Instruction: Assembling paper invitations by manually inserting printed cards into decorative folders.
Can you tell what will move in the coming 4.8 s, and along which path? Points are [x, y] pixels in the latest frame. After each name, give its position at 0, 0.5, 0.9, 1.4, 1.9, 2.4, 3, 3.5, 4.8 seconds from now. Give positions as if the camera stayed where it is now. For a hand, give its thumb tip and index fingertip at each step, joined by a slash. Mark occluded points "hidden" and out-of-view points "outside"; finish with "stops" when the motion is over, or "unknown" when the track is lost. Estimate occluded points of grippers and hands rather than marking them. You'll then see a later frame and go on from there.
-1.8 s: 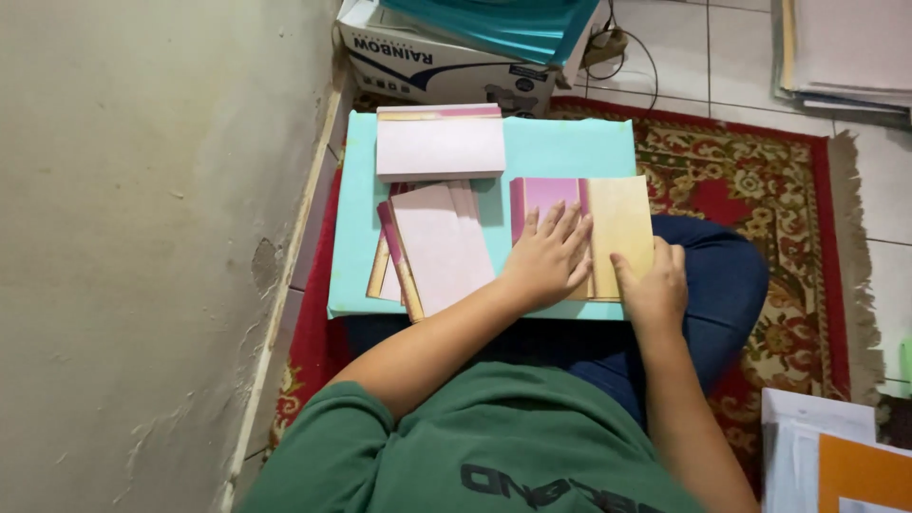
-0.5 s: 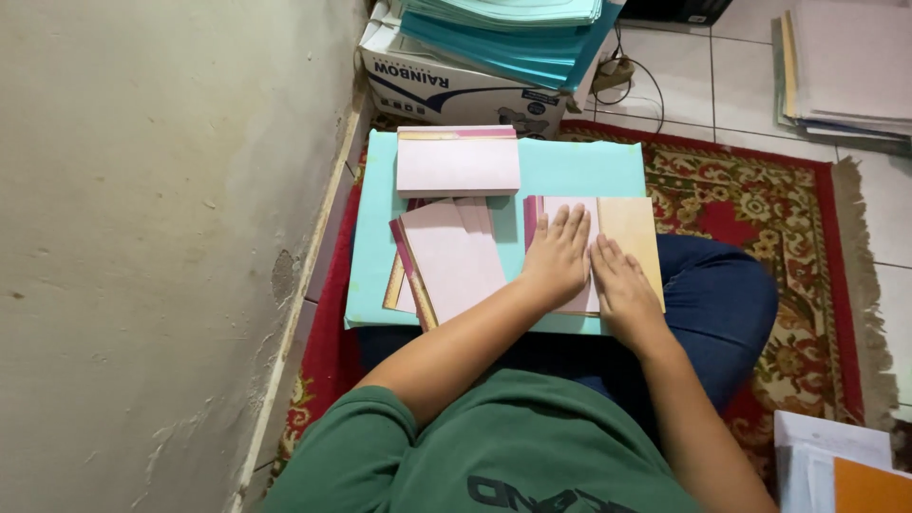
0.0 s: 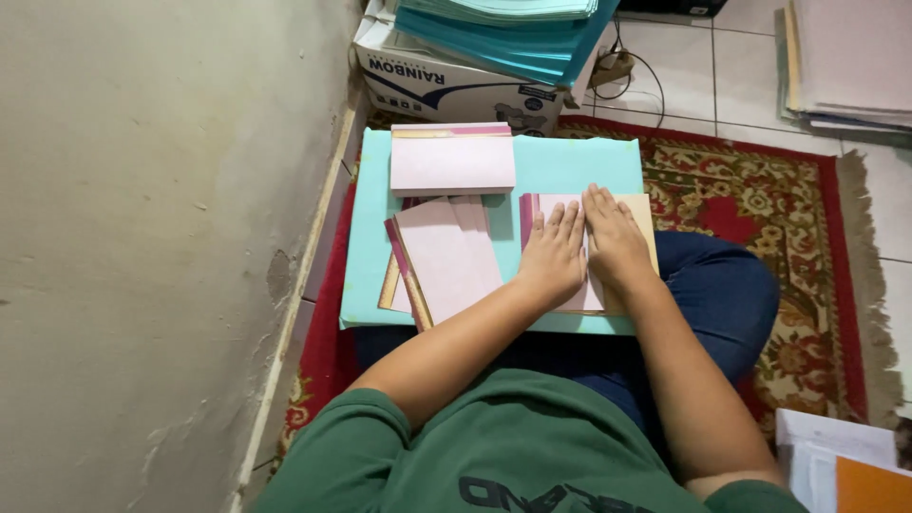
pink and gold invitation card: [561, 252] [565, 254] [565, 251] [573, 275] [463, 265] [449, 256] stops
pink and gold invitation card: [640, 221] [640, 221] [640, 221] [640, 221] [640, 221] [601, 254] [595, 252] [569, 250] [567, 248]
left hand: [582, 251]/[582, 214] [594, 234]/[595, 202] [582, 273]/[584, 236] [598, 332]/[604, 271] [483, 312]/[515, 273] [602, 289]/[603, 244] [586, 276]/[591, 249] [588, 270]/[590, 234] [588, 236]/[587, 199]
right hand: [594, 228]/[584, 194] [607, 297]/[599, 253] [598, 259]/[593, 217] [620, 295]/[608, 265] [610, 291]/[607, 263] [624, 286]/[656, 269] [647, 278]/[602, 262] [615, 294]/[592, 266] [604, 286]/[599, 242]

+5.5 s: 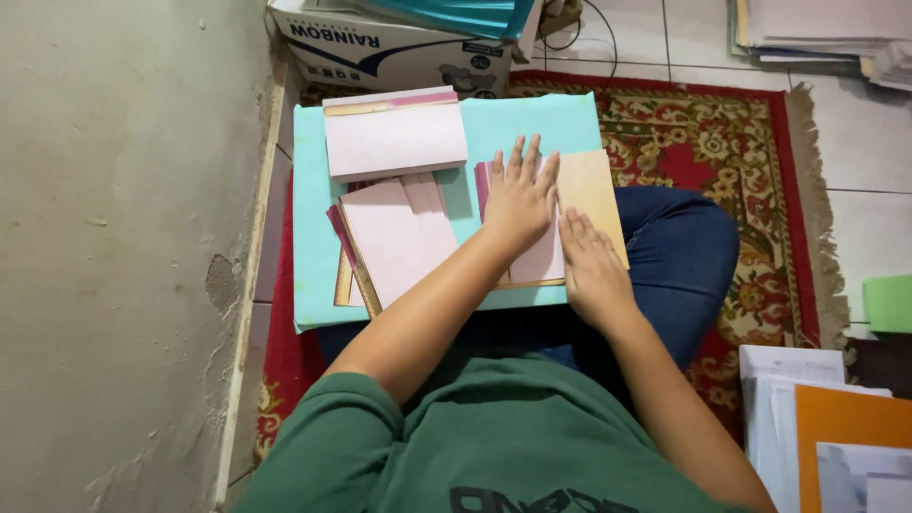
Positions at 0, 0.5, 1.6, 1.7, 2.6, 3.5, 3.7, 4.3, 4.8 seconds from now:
pink and gold invitation card: [524, 221] [522, 227] [415, 247] stops
pink and gold invitation card: [587, 192] [587, 192] [587, 192] [587, 192] [556, 226] [515, 228] [514, 227] [510, 235] [516, 241]
left hand: [555, 189]/[556, 156] [538, 314]/[557, 265] [486, 300]/[489, 261] [522, 269]/[534, 234] [566, 249]/[562, 205] [553, 222]/[557, 182] [549, 224]/[555, 180] [551, 223]/[549, 181] [553, 212]/[551, 170]
right hand: [568, 263]/[559, 219] [566, 216]/[564, 185] [593, 222]/[587, 211] [596, 225]/[612, 204] [604, 249]/[628, 216] [569, 279]/[555, 243] [571, 276]/[553, 240] [572, 263]/[557, 222] [572, 272]/[560, 228]

